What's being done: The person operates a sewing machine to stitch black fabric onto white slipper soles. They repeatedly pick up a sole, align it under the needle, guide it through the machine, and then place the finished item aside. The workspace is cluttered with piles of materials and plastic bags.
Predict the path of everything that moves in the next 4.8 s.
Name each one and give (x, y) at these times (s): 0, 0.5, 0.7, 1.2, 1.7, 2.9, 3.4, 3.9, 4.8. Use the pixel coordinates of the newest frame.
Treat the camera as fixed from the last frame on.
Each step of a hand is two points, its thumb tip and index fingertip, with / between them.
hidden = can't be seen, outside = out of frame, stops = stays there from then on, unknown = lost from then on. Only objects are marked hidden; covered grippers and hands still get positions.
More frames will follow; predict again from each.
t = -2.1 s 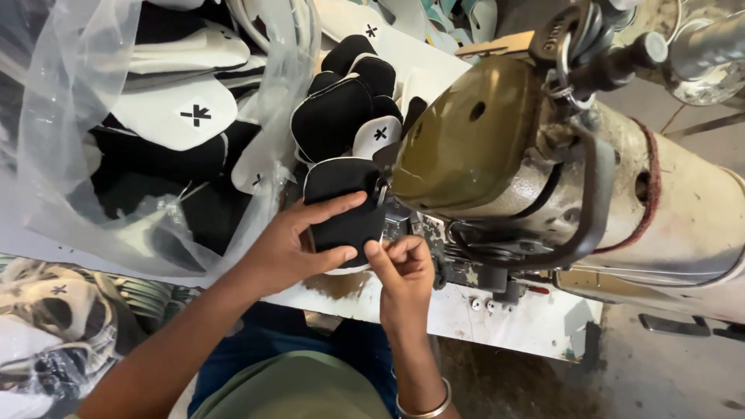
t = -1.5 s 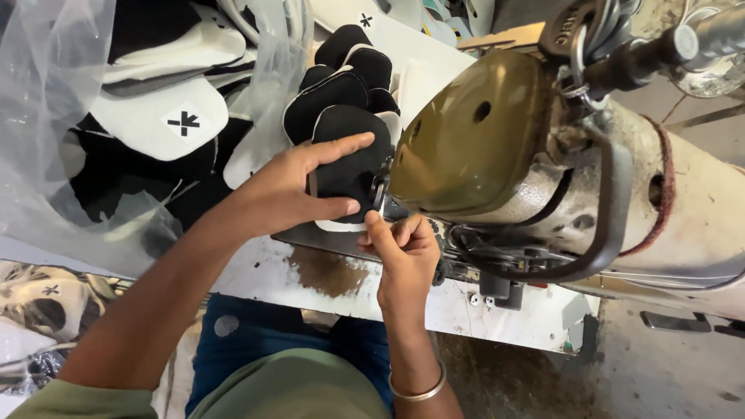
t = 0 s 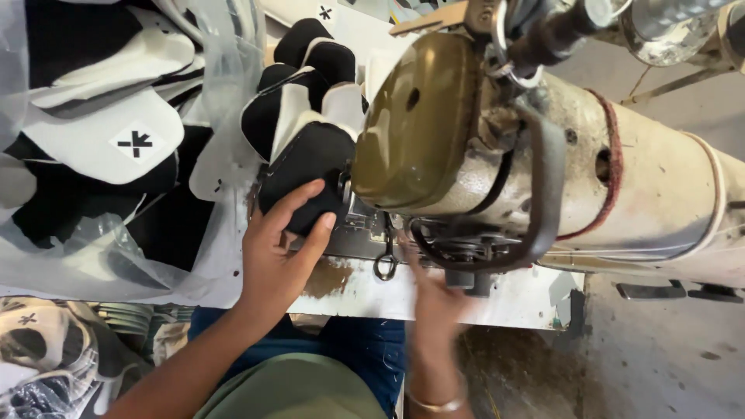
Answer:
black and white fabric slipper piece: (306, 177) (319, 147) stops
black and white fabric slipper piece: (107, 135) (107, 135) (107, 131) (260, 277) (279, 284) (276, 287) (276, 290) (282, 297) (315, 228)
left hand: (326, 220)/(318, 185) (228, 204)/(222, 168) (74, 192)/(59, 147) (213, 301)/(194, 253) (266, 324)/(278, 288) (282, 333)/(289, 296) (293, 352)/(293, 306) (300, 358)/(307, 319) (351, 275)/(331, 222)
right hand: (420, 243)/(438, 245) (593, 303)/(620, 303) (478, 284)/(501, 289) (300, 317)/(310, 279) (316, 336)/(326, 298) (316, 335)/(319, 308) (316, 342)/(319, 330) (321, 343)/(334, 320) (357, 218)/(378, 227)

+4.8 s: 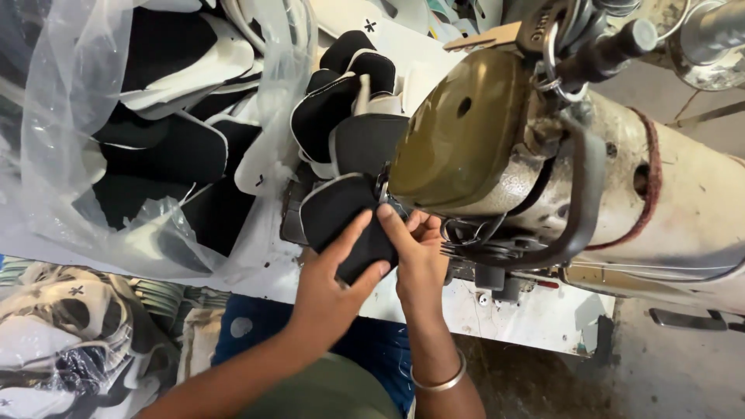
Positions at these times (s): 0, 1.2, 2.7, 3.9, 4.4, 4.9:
black and white fabric slipper piece: (347, 225) (350, 167) (343, 177) (352, 141) stops
black and white fabric slipper piece: (172, 151) (172, 151) (172, 151) (158, 131) (318, 292) (328, 304)
left hand: (381, 270)/(366, 218) (359, 211)/(375, 157) (359, 224)/(357, 197) (179, 182)/(168, 146) (286, 343)/(290, 309) (311, 328)/(323, 264)
right hand: (389, 217)/(408, 227) (380, 219)/(398, 229) (379, 228)/(400, 230) (382, 293)/(390, 283) (349, 294)/(339, 273) (360, 309)/(351, 313)

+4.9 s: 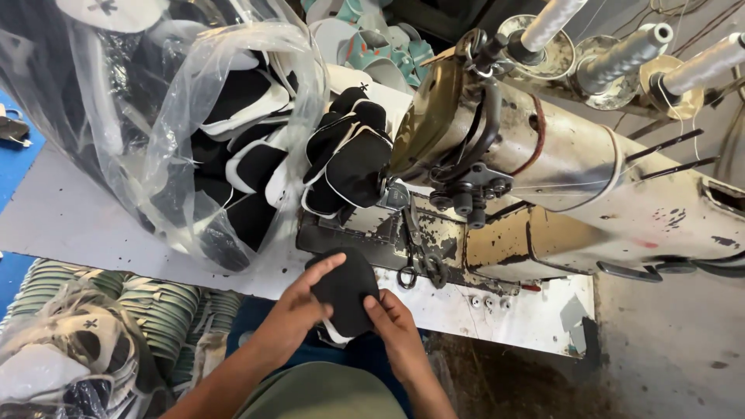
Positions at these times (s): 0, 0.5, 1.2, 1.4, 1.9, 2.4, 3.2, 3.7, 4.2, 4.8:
black and white fabric slipper piece: (345, 293) (345, 295) (335, 292) (332, 292) (345, 301) (363, 258) (354, 218) (366, 193) (343, 196) (352, 218)
left hand: (332, 307)/(342, 261) (334, 331)/(342, 277) (319, 319)/(334, 280) (334, 319)/(337, 287) (351, 334)/(360, 306) (378, 288)/(370, 249) (363, 252)/(368, 212) (362, 219)/(381, 186) (352, 226)/(343, 201) (364, 260)/(363, 245)
right hand: (370, 300)/(362, 306) (376, 310)/(374, 299) (342, 340)/(340, 329) (338, 344)/(342, 325) (370, 325)/(373, 302) (385, 246)/(388, 245) (383, 247)/(399, 250) (385, 233)/(400, 243) stops

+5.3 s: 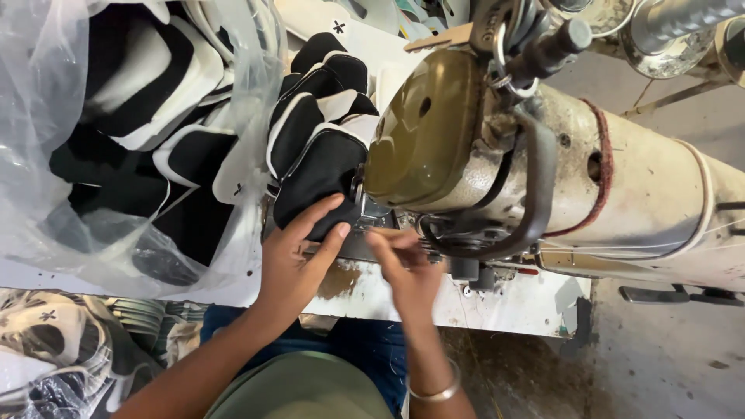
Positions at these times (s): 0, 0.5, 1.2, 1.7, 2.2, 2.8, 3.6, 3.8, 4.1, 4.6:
black and white fabric slipper piece: (319, 180) (320, 160) stops
black and white fabric slipper piece: (134, 68) (134, 68) (128, 106) (299, 305) (292, 294) (332, 282) (329, 203) (333, 191) (329, 174) (311, 199)
left hand: (344, 230)/(340, 200) (323, 201)/(322, 172) (82, 151)/(62, 109) (273, 318)/(296, 292) (303, 327)/(311, 294) (357, 323)/(353, 274) (340, 251)/(347, 190) (335, 237)/(351, 175) (336, 221)/(355, 154) (320, 218)/(310, 190)
right hand: (385, 241)/(410, 240) (576, 277)/(594, 291) (338, 300)/(339, 285) (328, 300)/(312, 287) (336, 322)/(322, 335) (369, 272)/(364, 263) (358, 246)/(378, 251) (358, 238)/(377, 245) (360, 221)/(382, 237) (362, 222)/(388, 235)

